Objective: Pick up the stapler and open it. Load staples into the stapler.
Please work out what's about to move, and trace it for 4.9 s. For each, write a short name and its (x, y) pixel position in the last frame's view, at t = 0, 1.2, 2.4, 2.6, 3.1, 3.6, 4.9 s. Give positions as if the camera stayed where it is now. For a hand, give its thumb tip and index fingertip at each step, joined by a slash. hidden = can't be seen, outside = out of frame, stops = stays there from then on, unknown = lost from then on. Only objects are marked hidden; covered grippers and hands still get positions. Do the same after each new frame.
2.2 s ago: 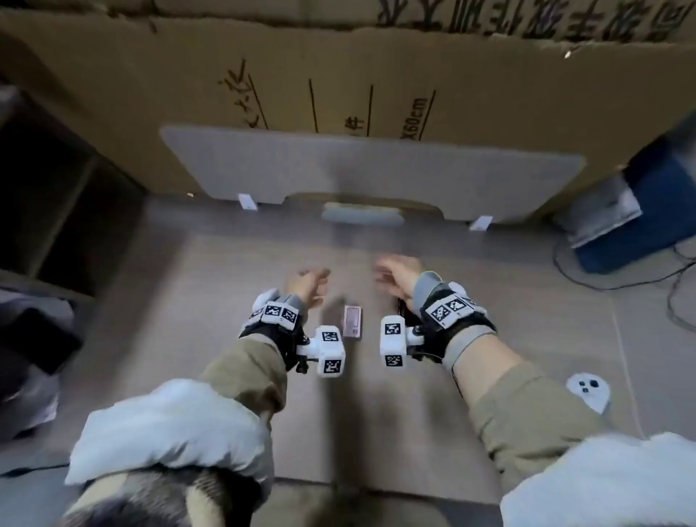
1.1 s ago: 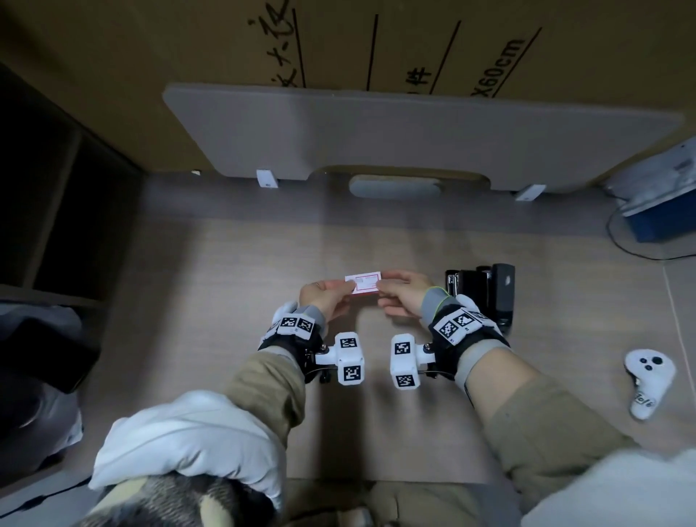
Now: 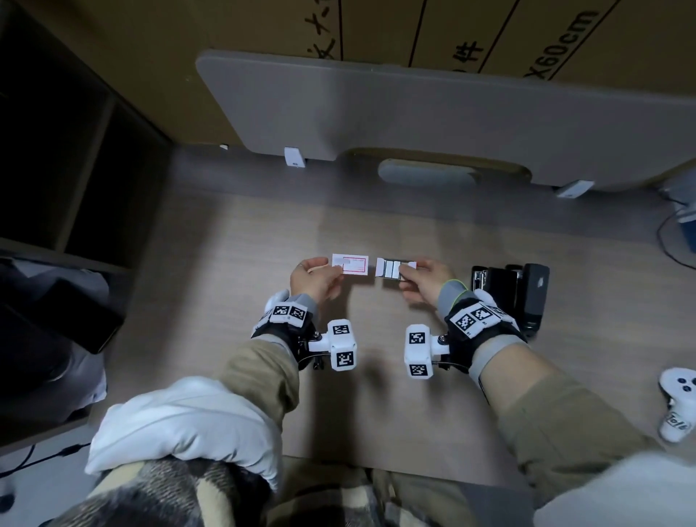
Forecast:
long black stapler: (485, 283) (466, 303) (366, 267) (360, 267) (365, 271) (403, 297) (412, 295)
left hand: (341, 271)/(327, 263) (440, 275)/(439, 279) (340, 273)/(360, 271) (338, 279)/(348, 270) (349, 284)/(361, 283) (360, 286)/(359, 295) (344, 252)/(342, 242)
right hand: (401, 268)/(408, 265) (463, 305)/(466, 281) (396, 277)/(386, 277) (390, 277)/(381, 271) (364, 282)/(367, 267) (410, 312)/(407, 285) (387, 266)/(399, 256)

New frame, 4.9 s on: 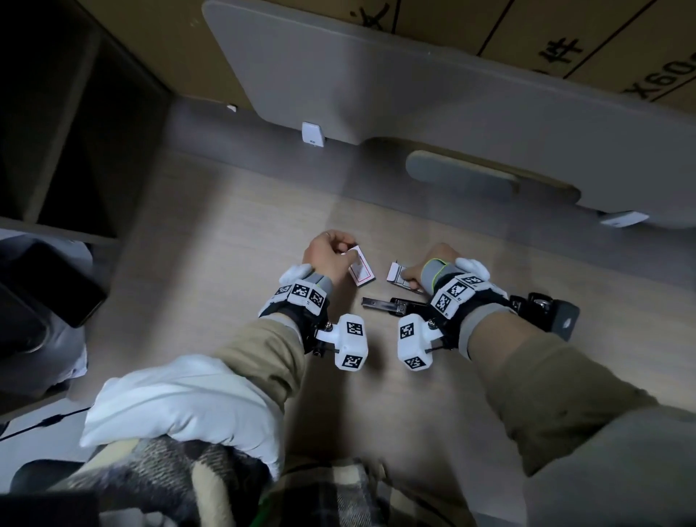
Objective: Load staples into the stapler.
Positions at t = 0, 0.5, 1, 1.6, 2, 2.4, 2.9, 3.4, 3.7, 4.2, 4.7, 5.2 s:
silver staple strip: hidden hidden (376, 287) (345, 312) (342, 329) (378, 340) (358, 331) (366, 307) (368, 305) (366, 307) (377, 310) (378, 305)
left hand: (355, 255)/(355, 245) (361, 257)/(362, 253) (371, 276)/(375, 286) (341, 286)/(346, 290) (341, 309)/(336, 310) (353, 333)/(352, 320) (356, 326)/(353, 318) (332, 307)/(335, 298) (335, 305)/(337, 298) (339, 308)/(344, 296) (376, 296)/(374, 306) (373, 282)/(367, 305)
right hand: (400, 275)/(414, 266) (396, 264)/(414, 268) (370, 296)/(374, 282) (398, 298)/(383, 286) (370, 321)/(370, 305) (375, 342)/(377, 330) (353, 335)/(359, 323) (363, 305)/(372, 293) (370, 305)/(375, 296) (362, 306)/(373, 282) (383, 305)/(386, 292) (384, 300)/(391, 289)

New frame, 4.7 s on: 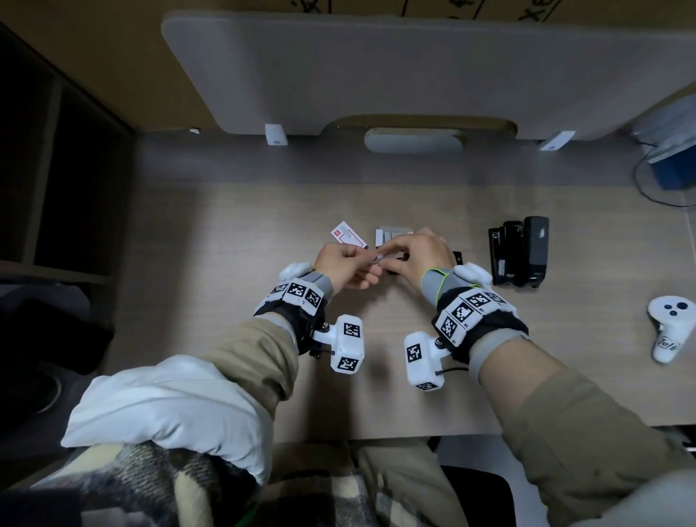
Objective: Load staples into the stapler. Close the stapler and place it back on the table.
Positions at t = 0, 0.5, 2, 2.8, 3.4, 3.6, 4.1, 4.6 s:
long black stapler: (430, 258) (430, 258) (428, 262) (426, 263) (427, 261) (429, 260) (432, 261) (462, 221)
left hand: (374, 251)/(375, 263) (368, 239)/(369, 262) (370, 264)/(367, 266) (369, 265)/(365, 268) (359, 259)/(366, 271) (360, 262)/(365, 273) (394, 277)/(403, 279) (434, 232)/(428, 231)
right hand: (383, 256)/(382, 245) (383, 253)/(385, 244) (391, 263)/(392, 258) (397, 270)/(391, 244) (452, 272)/(460, 260) (456, 270)/(452, 265) (461, 269)/(453, 265) (453, 263)/(473, 248)

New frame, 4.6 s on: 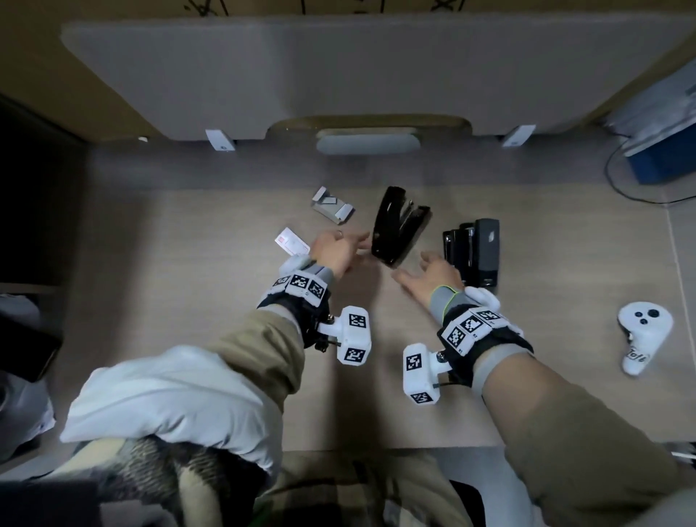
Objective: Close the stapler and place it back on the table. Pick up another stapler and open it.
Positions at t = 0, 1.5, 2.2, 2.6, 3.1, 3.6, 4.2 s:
long black stapler: (398, 227) (407, 248) (408, 240) stops
short black stapler: (458, 251) (457, 241) (442, 270) (429, 210) (292, 251) (306, 271) (314, 271)
left hand: (364, 239)/(366, 237) (402, 246)/(395, 241) (370, 260)/(371, 258) (377, 236)/(376, 238) (258, 240)/(269, 249) (248, 270)/(257, 272) (266, 212)/(267, 213)
right hand: (394, 271)/(422, 254) (446, 235)/(454, 220) (451, 279)/(446, 262) (431, 219)/(436, 186) (294, 254)/(286, 235) (349, 278)/(338, 263) (337, 214)/(344, 202)

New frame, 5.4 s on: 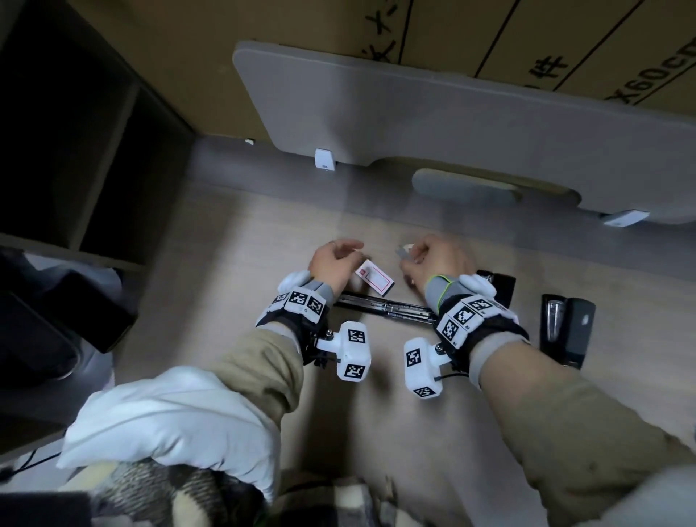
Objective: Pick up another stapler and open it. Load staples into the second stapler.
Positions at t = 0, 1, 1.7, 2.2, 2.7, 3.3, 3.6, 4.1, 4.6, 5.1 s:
staple box inner tray: (410, 252) (415, 266) stops
silver staple strip: hidden (356, 296) (347, 300) stops
silver staple strip: hidden (353, 279) (353, 279) (356, 277) (354, 276) (347, 298) (354, 299) (362, 302) stops
left hand: (365, 254)/(365, 246) (313, 308)/(317, 296) (322, 304)/(327, 297) (325, 315)/(328, 302) (316, 299)/(319, 294) (337, 298)/(338, 297) (339, 296)/(343, 297) (322, 293)/(318, 290) (327, 309)/(326, 304) (327, 309)/(326, 305)
right hand: (401, 263)/(414, 260) (353, 306)/(350, 295) (352, 308)/(352, 289) (356, 283)/(358, 277) (348, 283)/(355, 269) (341, 307)/(355, 300) (346, 308)/(361, 310) (361, 308)/(365, 298) (361, 306)/(362, 298) (357, 311)/(358, 294)

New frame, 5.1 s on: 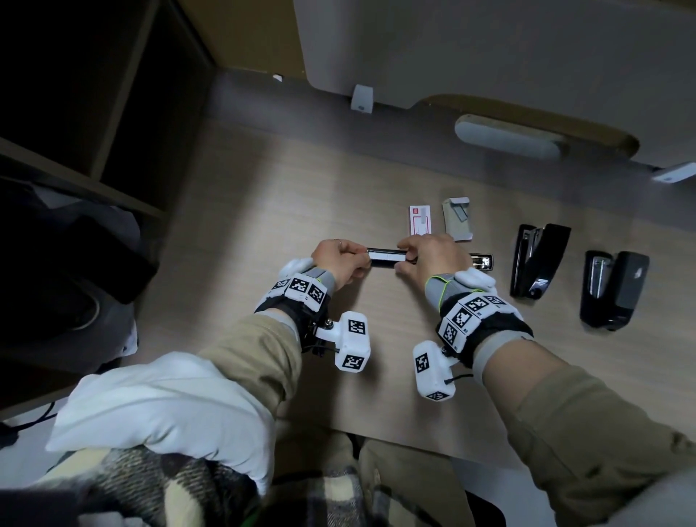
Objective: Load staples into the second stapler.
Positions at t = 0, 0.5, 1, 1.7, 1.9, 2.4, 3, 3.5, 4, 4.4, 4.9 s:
short black stapler: (427, 260) (428, 264) (429, 260) (399, 257) (396, 257) (407, 282) (485, 308) (610, 288) (567, 280) stops
left hand: (367, 259)/(367, 255) (368, 258)/(369, 252) (374, 257)/(377, 254) (380, 243)/(368, 254) (383, 245)/(368, 254) (401, 250)/(387, 267) (505, 298)/(484, 290) (615, 268)/(604, 269) (550, 240)/(544, 235) (546, 238)/(540, 233) (538, 266)/(509, 250)
right hand: (399, 262)/(399, 244) (440, 270)/(440, 238) (468, 272)/(462, 255) (408, 269)/(400, 248) (402, 272)/(402, 253) (407, 291)/(417, 280) (479, 319)/(494, 313) (610, 296)/(616, 300) (560, 281)/(586, 296) (573, 261)/(589, 280) (623, 307)/(634, 261)

